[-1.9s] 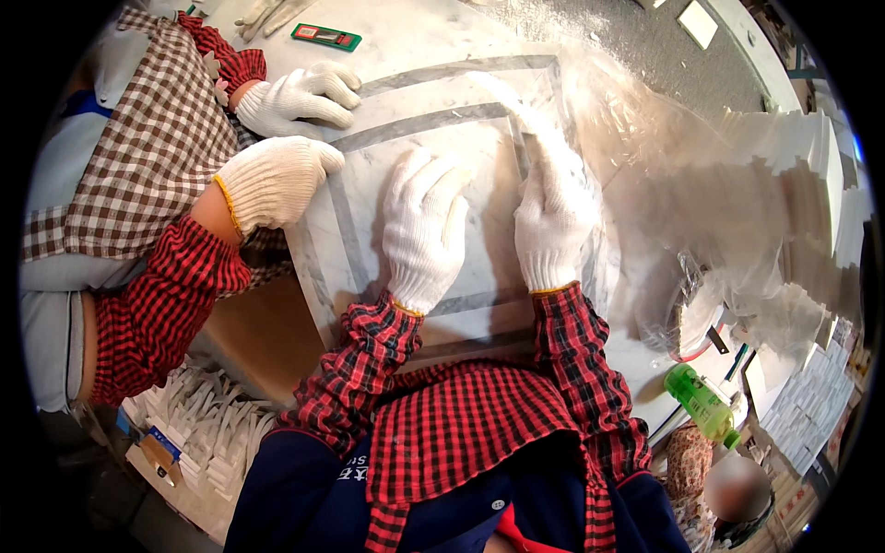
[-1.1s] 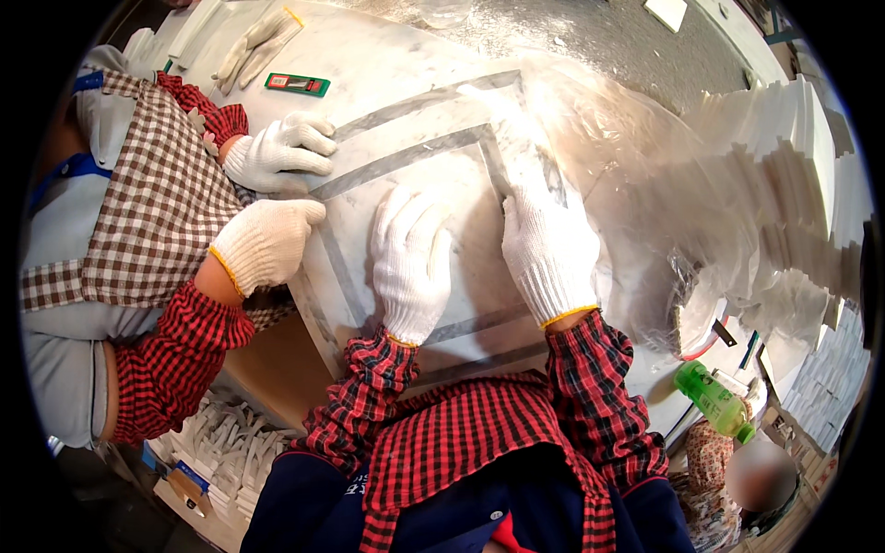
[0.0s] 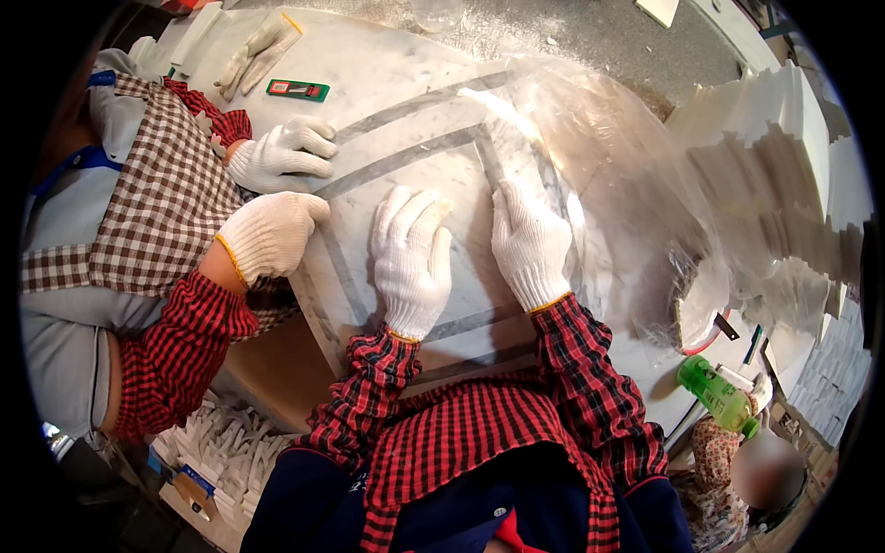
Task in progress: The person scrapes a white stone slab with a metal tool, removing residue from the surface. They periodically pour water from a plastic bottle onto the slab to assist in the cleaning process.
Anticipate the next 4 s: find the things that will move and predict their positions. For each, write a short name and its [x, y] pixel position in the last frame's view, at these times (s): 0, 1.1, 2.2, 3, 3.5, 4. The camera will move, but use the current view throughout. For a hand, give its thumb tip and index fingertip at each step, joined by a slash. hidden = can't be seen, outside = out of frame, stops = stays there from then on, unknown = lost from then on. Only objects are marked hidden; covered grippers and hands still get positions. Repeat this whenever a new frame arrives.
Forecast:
small flat metal scraper blade: [495, 169] [496, 178] [496, 186] [505, 193] [493, 189] [520, 141]
right hand: [496, 193]/[499, 191] [497, 198]/[500, 190] [495, 202]/[499, 201] [509, 205]/[514, 203] [495, 205]/[497, 201] [525, 162]/[530, 144]

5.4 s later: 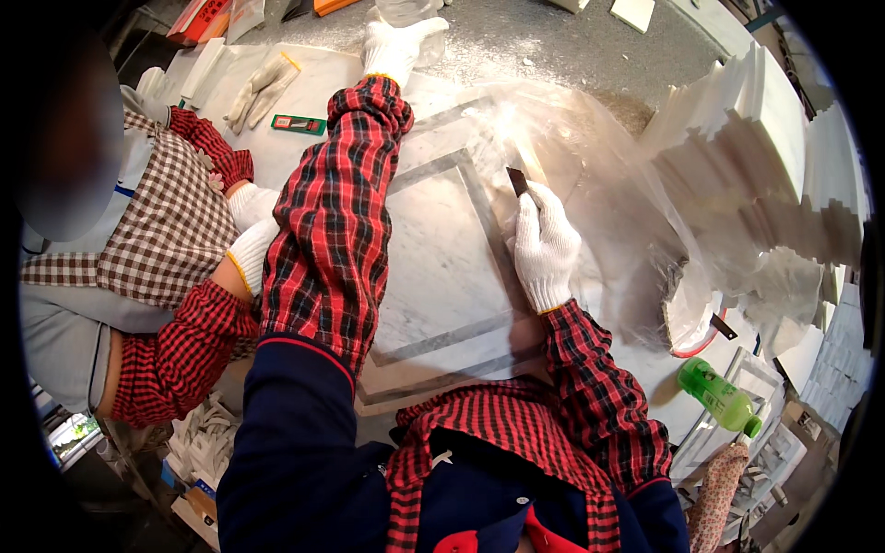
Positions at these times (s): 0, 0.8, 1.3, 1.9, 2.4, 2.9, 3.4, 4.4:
small flat metal scraper blade: [517, 181] [510, 163] [508, 167] [511, 172] [513, 176] [519, 184] [523, 183] [488, 198]
clear plastic water bottle with white cap: [405, 12] [467, 352] [472, 358] [461, 339] [440, 319] [423, 8] [435, 28] [435, 28]
left hand: [445, 24]/[410, 6] [461, 321]/[454, 295] [456, 308]/[456, 292] [453, 292]/[457, 274] [441, 288]/[438, 258] [483, 47]/[430, 31] [456, 89]/[409, 53] [432, 246]/[427, 224]
right hand: [525, 204]/[527, 185] [519, 183]/[514, 169] [515, 186]/[513, 173] [521, 190]/[515, 175] [522, 195]/[516, 181] [528, 203]/[520, 189] [531, 204]/[529, 190] [496, 209]/[502, 207]

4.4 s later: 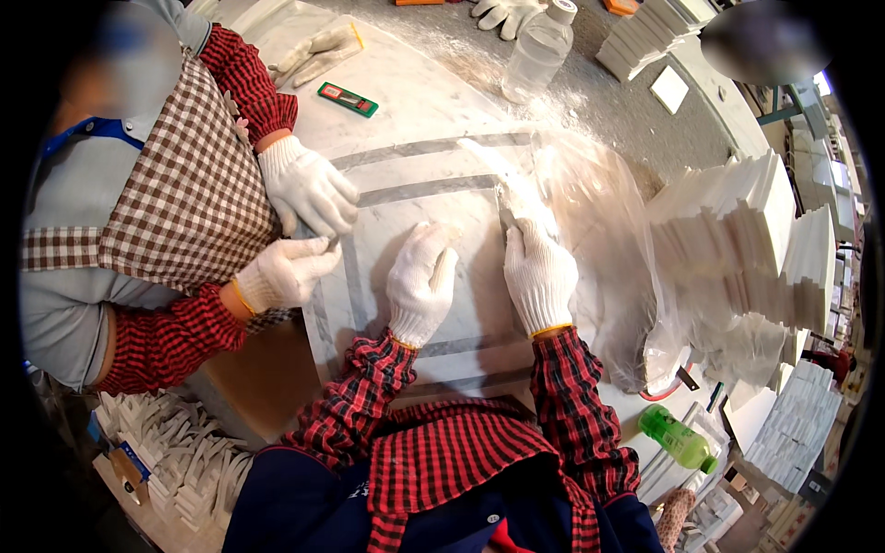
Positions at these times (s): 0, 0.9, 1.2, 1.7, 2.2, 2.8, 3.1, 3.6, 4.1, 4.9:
small flat metal scraper blade: [507, 217] [500, 211] [499, 205] [513, 203] [503, 212] [501, 213] [511, 196] [503, 208] stops
right hand: [513, 230]/[517, 228] [501, 230]/[503, 221] [499, 220]/[502, 209] [516, 215]/[520, 207] [504, 229]/[508, 222] [503, 219]/[510, 217] [512, 207]/[515, 205] [505, 223]/[508, 213] [506, 212]/[508, 206] [501, 219]/[506, 216]

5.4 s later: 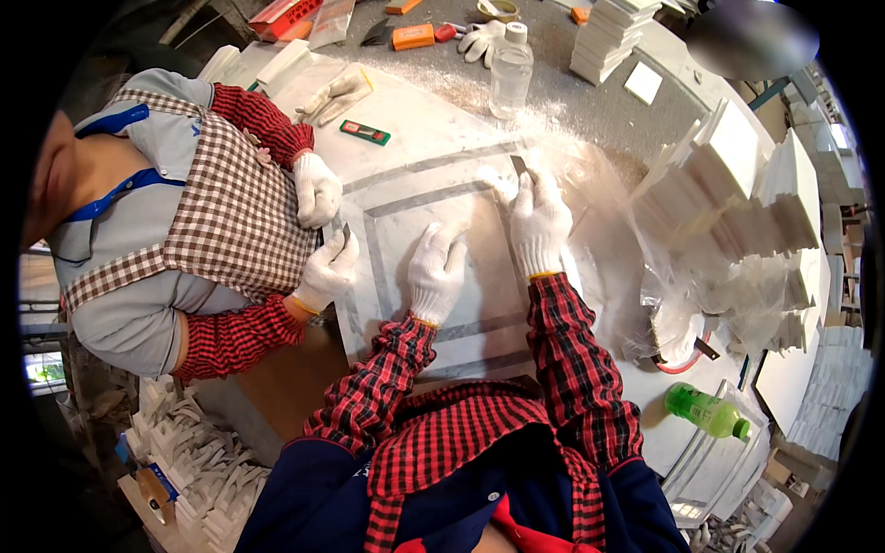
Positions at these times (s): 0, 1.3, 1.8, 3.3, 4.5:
small flat metal scraper blade: [519, 165] [501, 200] [510, 214] [535, 197] [496, 208]
left hand: [457, 243]/[459, 224] [457, 265]/[461, 246] [448, 264]/[455, 245] [458, 255]/[457, 233] [461, 287]/[468, 265]
right hand: [522, 182]/[526, 171] [507, 208]/[507, 197] [520, 216]/[522, 209] [543, 207]/[543, 200] [498, 214]/[503, 212]

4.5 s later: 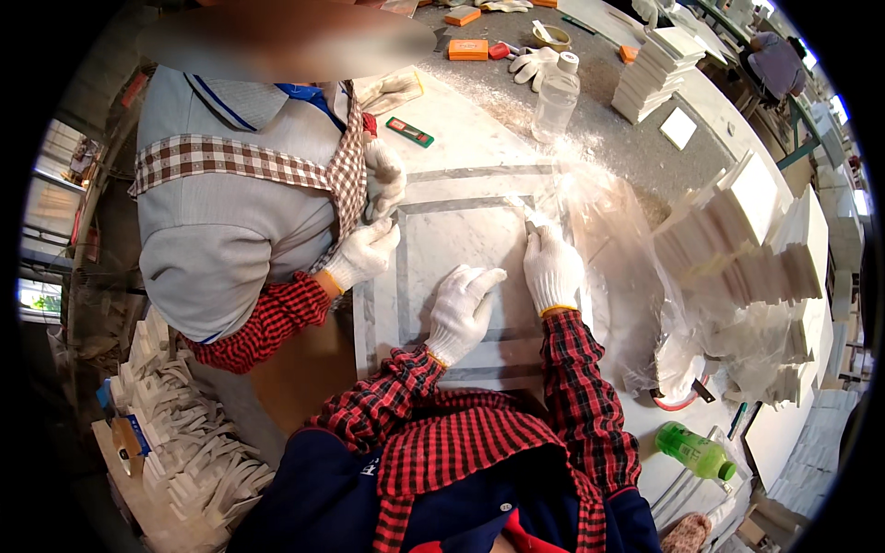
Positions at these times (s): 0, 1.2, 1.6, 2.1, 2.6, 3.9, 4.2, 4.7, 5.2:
small flat metal scraper blade: [531, 227] [532, 227] [528, 227] [549, 213] [530, 227] [533, 258] [541, 258] [544, 255] [549, 265]
left hand: [490, 294]/[501, 273] [493, 297]/[502, 280] [493, 300]/[501, 282] [490, 294]/[501, 278] [491, 298]/[501, 282] [489, 301]/[499, 284] [493, 254]/[492, 221] [443, 315]/[428, 271] [504, 350]/[518, 342]
right hand: [532, 233]/[537, 232] [531, 224]/[535, 224] [528, 230]/[532, 228] [551, 224]/[552, 221] [536, 233]/[535, 211] [543, 272]/[541, 267] [545, 274]/[547, 263] [547, 267]/[545, 257] [555, 280]/[546, 275]

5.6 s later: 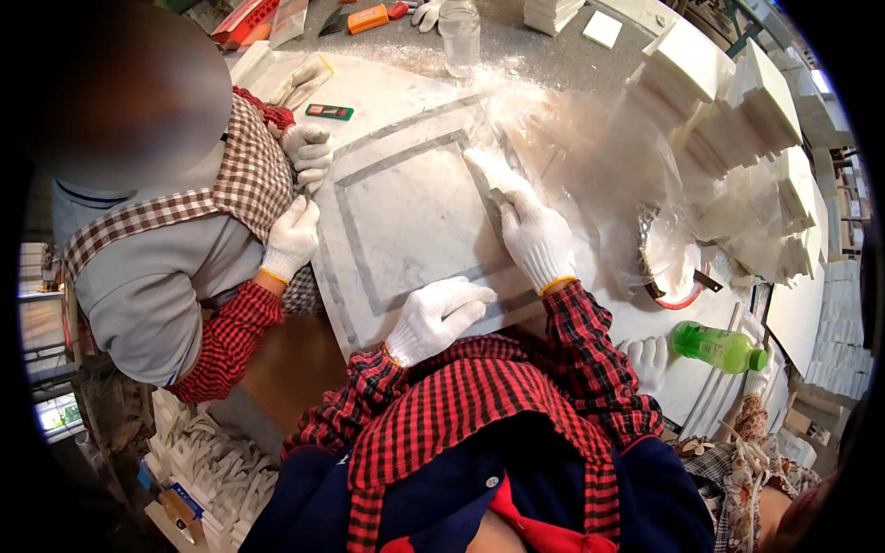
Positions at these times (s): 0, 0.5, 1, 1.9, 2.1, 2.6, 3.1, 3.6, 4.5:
small flat metal scraper blade: [498, 196] [508, 254] [506, 213] [482, 182] [474, 166] [500, 187] [504, 202] [463, 165] [450, 161]
left hand: [479, 306]/[485, 297] [488, 315]/[495, 306] [484, 302]/[491, 290] [451, 191]/[461, 183] [453, 191]/[461, 187] [450, 216]/[464, 202] [457, 231]/[477, 213] [444, 253]/[453, 232] [438, 260]/[444, 239]
right hand: [506, 205]/[507, 201] [521, 260]/[514, 256] [515, 219]/[514, 217] [490, 189]/[495, 191] [483, 175]/[489, 179] [508, 189]/[511, 194] [515, 210]/[508, 210] [465, 168]/[474, 173] [462, 185]/[467, 186]

